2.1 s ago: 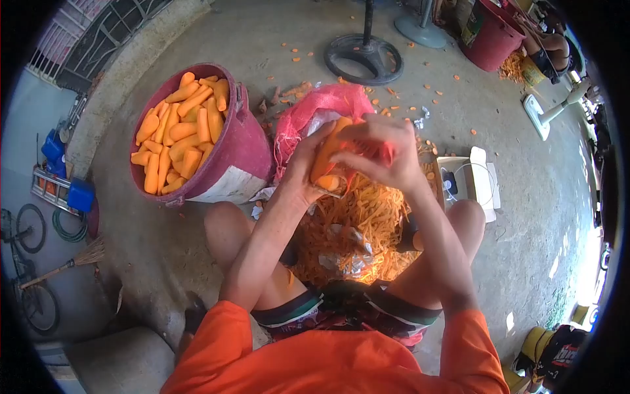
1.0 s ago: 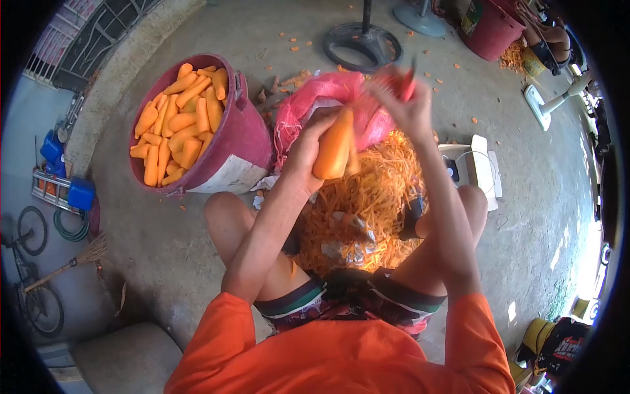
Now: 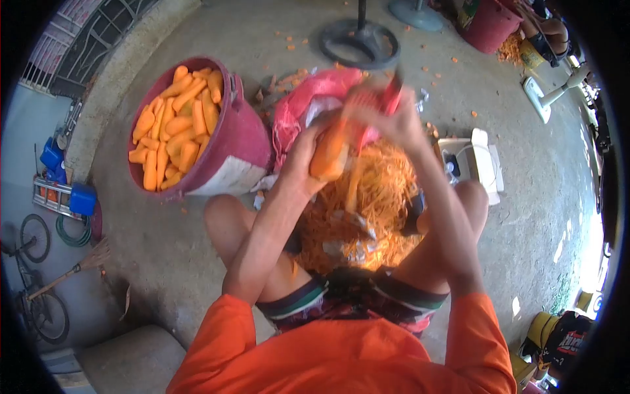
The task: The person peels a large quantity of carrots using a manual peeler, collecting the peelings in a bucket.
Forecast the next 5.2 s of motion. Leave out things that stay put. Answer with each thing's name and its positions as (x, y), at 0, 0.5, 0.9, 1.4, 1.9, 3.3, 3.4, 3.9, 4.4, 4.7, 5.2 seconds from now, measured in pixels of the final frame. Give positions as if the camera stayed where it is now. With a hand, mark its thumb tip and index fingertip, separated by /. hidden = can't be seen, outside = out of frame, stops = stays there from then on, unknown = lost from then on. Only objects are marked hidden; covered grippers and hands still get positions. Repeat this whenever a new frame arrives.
short thick carrot: (332, 150) (337, 144) (342, 144) (340, 144) (313, 114) (315, 142) (321, 139) (176, 102) hidden hidden hidden
red-orange vegetable peeler: (360, 116) (386, 90) (363, 129) (397, 80) (371, 134) (379, 144) (380, 142) (387, 140) (423, 127) (426, 120) (428, 123)
knife with pink-red handle: (394, 91) (423, 68) (393, 107) (422, 68) (368, 101) (365, 105) (369, 103) (386, 102) (428, 98) (432, 97) (432, 95)
left hand: (328, 114)/(344, 113) (333, 110)/(349, 109) (340, 109)/(358, 107) (334, 115)/(351, 116) (329, 122)/(316, 101) (334, 152)/(328, 143) (335, 154)/(329, 134) (239, 118)/(252, 108) (329, 125)/(327, 125) (347, 144)/(347, 136) (319, 97)/(319, 92)
right hand: (348, 108)/(356, 98) (369, 83)/(374, 79) (353, 121)/(361, 111) (390, 68)/(398, 67) (367, 120)/(370, 107) (366, 117)/(376, 118) (369, 116)/(380, 117) (378, 112)/(392, 114) (418, 101)/(427, 102) (420, 100)/(428, 102) (426, 99)/(431, 98)

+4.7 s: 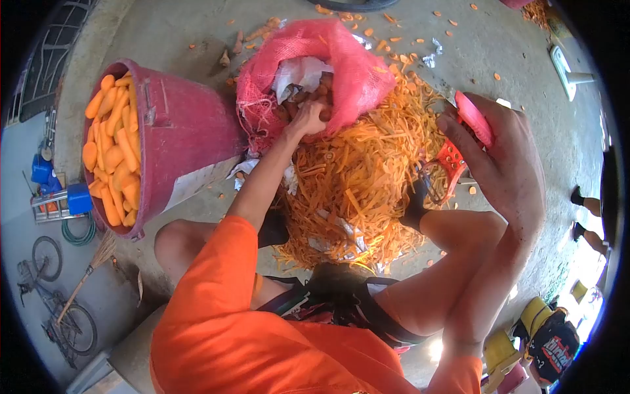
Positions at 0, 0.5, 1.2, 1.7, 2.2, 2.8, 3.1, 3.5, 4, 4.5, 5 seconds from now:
long large carrot: hidden (278, 94) (240, 217) (238, 192) (242, 214) (240, 231) (242, 219) (220, 175) (226, 161) (205, 162) (190, 181)
red-orange vegetable peeler: (450, 162) (453, 177) (349, 237) (324, 234) (331, 219) (339, 281) (316, 256) (345, 202) (313, 201) (282, 199) (291, 179)
knife with pink-red handle: (471, 116) (475, 121) (314, 197) (282, 196) (292, 171) (289, 223) (290, 209) (337, 147) (298, 177) (262, 144) (275, 119)
left hand: (332, 120)/(333, 108) (269, 88)/(272, 76) (280, 244)/(256, 179) (274, 228)/(234, 146) (271, 256)/(252, 164) (258, 271)/(248, 186) (262, 259)/(255, 180) (191, 164)/(222, 128) (202, 151)/(202, 132) (181, 157)/(176, 150) (172, 175)/(158, 173)
right hand: (447, 122)/(460, 118) (462, 134)/(470, 122) (320, 221)/(322, 197) (302, 209)/(297, 190) (315, 185)/(325, 173) (282, 258)/(299, 253) (281, 240)/(302, 242) (328, 179)/(349, 164) (305, 201)/(316, 184) (276, 170)/(285, 155) (277, 140)/(296, 135)

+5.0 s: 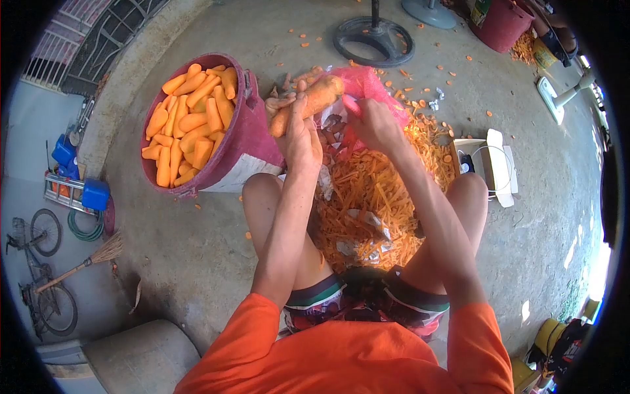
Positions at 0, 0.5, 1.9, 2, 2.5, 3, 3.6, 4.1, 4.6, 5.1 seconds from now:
long large carrot: (309, 104) (299, 108) (308, 110) (308, 110) (312, 112) (311, 107) (312, 110) (298, 115) (332, 122) (348, 131)
red-orange vegetable peeler: (351, 141) hidden (346, 160) (346, 161) hidden hidden hidden (380, 139) (386, 148) (399, 137)
knife with pink-red handle: (348, 100) (355, 103) (324, 120) (323, 119) (366, 101) (381, 95) (356, 101) (369, 102) (373, 115) (388, 104)
left hand: (302, 96)/(286, 97) (276, 105)/(270, 97) (267, 103)/(286, 97) (267, 105)/(289, 101) (283, 104)/(297, 108) (279, 105)/(294, 106) (299, 106)/(297, 104) (262, 105)/(281, 95) (345, 118)/(332, 109) (362, 135)/(354, 122)
right hand: (348, 111)/(357, 114) (359, 113)/(369, 116) (336, 131)/(350, 129) (337, 131)/(349, 129) (374, 110)/(383, 111) (382, 106)/(392, 113) (363, 118)/(372, 119) (374, 113)/(380, 111) (378, 129)/(376, 121) (392, 112)/(397, 113)

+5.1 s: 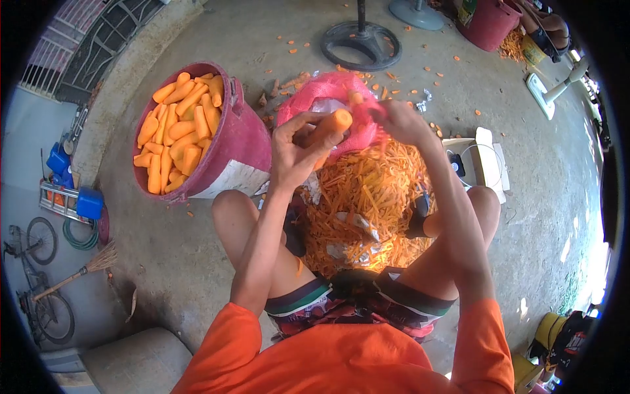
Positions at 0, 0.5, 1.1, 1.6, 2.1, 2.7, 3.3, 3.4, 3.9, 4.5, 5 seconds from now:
long large carrot: (326, 133) (321, 147) (328, 158) (328, 153) (326, 160) (326, 158) (328, 160) (327, 161) (330, 158) (326, 158) (320, 151)
red-orange vegetable peeler: (381, 138) (345, 151) (366, 107) (373, 108) (364, 117) (353, 133) (344, 144) (379, 96) (371, 106) (383, 86) (348, 138)
knife with pink-red handle: (369, 105) (375, 127) (393, 96) (409, 83) (388, 101) (379, 117) (388, 110) (413, 79) (411, 82) (413, 71) (385, 105)
left hand: (339, 136)/(332, 124) (313, 109)/(329, 105) (323, 117)/(342, 120) (324, 117)/(346, 112) (326, 120)/(347, 117) (327, 108)/(347, 106) (321, 118)/(343, 112) (322, 125)/(344, 123) (328, 119)/(347, 110) (326, 121)/(346, 119) (319, 113)/(343, 113)
right hand: (373, 114)/(379, 114) (333, 141)/(342, 122) (352, 105)/(356, 98) (362, 91)/(370, 86) (343, 132)/(346, 118) (338, 124)/(343, 115) (338, 124)/(347, 115) (367, 93)/(374, 88) (358, 100)/(361, 93) (366, 82)/(371, 78) (333, 131)/(340, 119)

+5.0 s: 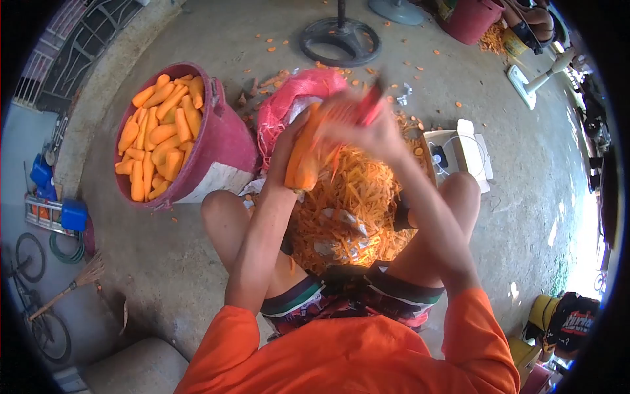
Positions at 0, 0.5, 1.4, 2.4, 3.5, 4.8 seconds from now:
long large carrot: (306, 150) (307, 154) (310, 156) (309, 161) (309, 154) (304, 131)
red-orange vegetable peeler: (336, 135) (332, 133) (362, 87) (347, 103) (344, 156) (349, 154)
knife with pink-red handle: (372, 101) (363, 104) (399, 68) (377, 80) (326, 131) (327, 128)
left hand: (305, 111)/(328, 111) (302, 110)/(319, 105) (306, 117)/(326, 117) (307, 120)/(324, 117) (327, 142)/(323, 133) (321, 137)/(312, 134)
right hand: (321, 129)/(327, 117) (319, 127)/(323, 118) (348, 82)/(355, 77) (338, 93)/(342, 90) (334, 142)/(336, 129) (339, 137)/(330, 120)

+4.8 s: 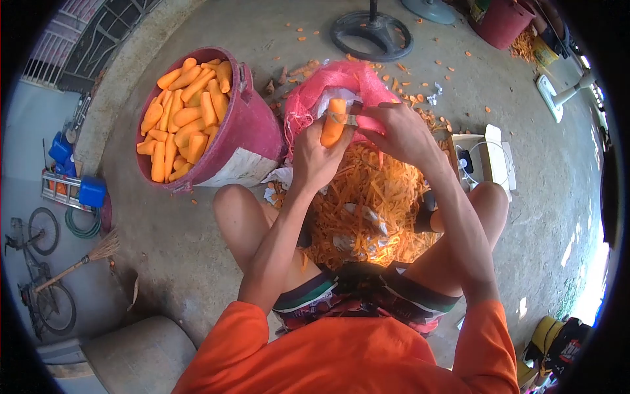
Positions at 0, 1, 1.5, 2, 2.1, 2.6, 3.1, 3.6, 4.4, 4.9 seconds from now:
long large carrot: (334, 123) (314, 119) (333, 120) (324, 125) (321, 129) (190, 118) hidden hidden hidden hidden
tapered brownish carrot: hidden hidden hidden hidden hidden hidden hidden (332, 118) (358, 102) (342, 99)
red-orange vegetable peeler: (378, 151) (409, 132) (401, 131) (395, 130) (394, 129) (412, 132) (434, 127) (434, 115) (399, 129) (387, 133)
knife with pink-red handle: (357, 121) (412, 98) (363, 124) (382, 114) (397, 102) (415, 92) (439, 95) (439, 90) (397, 93) (382, 102)
left hand: (351, 130)/(342, 126) (320, 111)/(344, 93) (344, 125)/(337, 111) (334, 127)/(326, 118) (330, 135)/(323, 125) (212, 122)/(228, 107) (328, 127)/(332, 126) (331, 117)/(334, 110) (375, 111)/(363, 96) (354, 109)/(345, 93)
right hand: (369, 132)/(361, 113) (406, 113)/(420, 111) (366, 137)/(365, 124) (380, 121)/(389, 120) (386, 117)/(396, 116) (406, 109)/(420, 108) (430, 102)/(439, 101) (429, 97)/(433, 92) (393, 105)/(396, 99) (380, 113)/(382, 103)

